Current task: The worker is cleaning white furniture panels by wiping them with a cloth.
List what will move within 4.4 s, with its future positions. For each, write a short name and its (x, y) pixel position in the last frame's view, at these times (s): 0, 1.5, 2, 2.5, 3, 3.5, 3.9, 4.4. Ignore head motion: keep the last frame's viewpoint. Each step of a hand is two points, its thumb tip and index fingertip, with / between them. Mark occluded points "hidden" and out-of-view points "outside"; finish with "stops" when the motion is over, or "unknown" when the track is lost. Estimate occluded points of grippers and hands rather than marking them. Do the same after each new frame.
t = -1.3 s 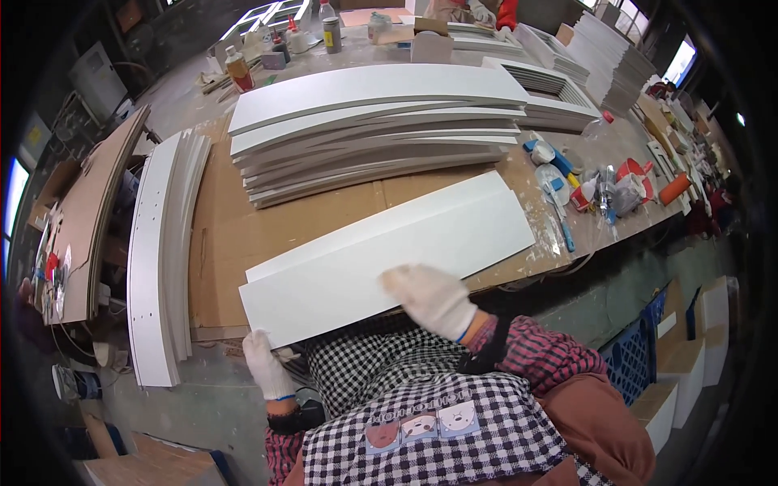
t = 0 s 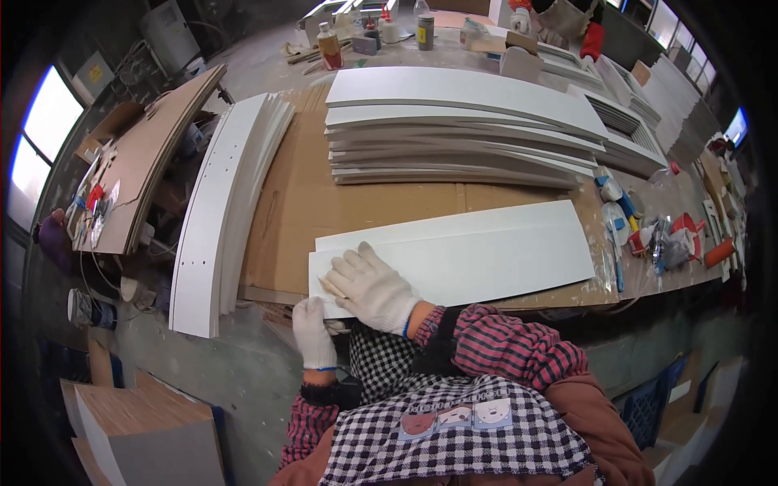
white panel with groove and drilled holes: (452, 261) (449, 258) (432, 273) (426, 270) (426, 280) (424, 283) (423, 283) (416, 285)
small beige wiping cloth: (332, 286) (573, 237) (568, 215) (377, 305) (368, 289) (354, 300) (368, 282) (362, 282)
left hand: (313, 297)/(319, 299) (312, 318)/(309, 298) (293, 326)/(297, 316) (300, 322)/(307, 315) (310, 336)/(318, 319) (308, 332)/(326, 316) (328, 331)/(330, 315) (276, 343)/(305, 323)
right hand: (345, 295)/(337, 275) (582, 223)/(583, 216) (581, 210)/(582, 198) (392, 308)/(387, 304) (367, 297)/(364, 282) (360, 312)/(348, 306) (371, 286)/(359, 275) (319, 367)/(314, 357)

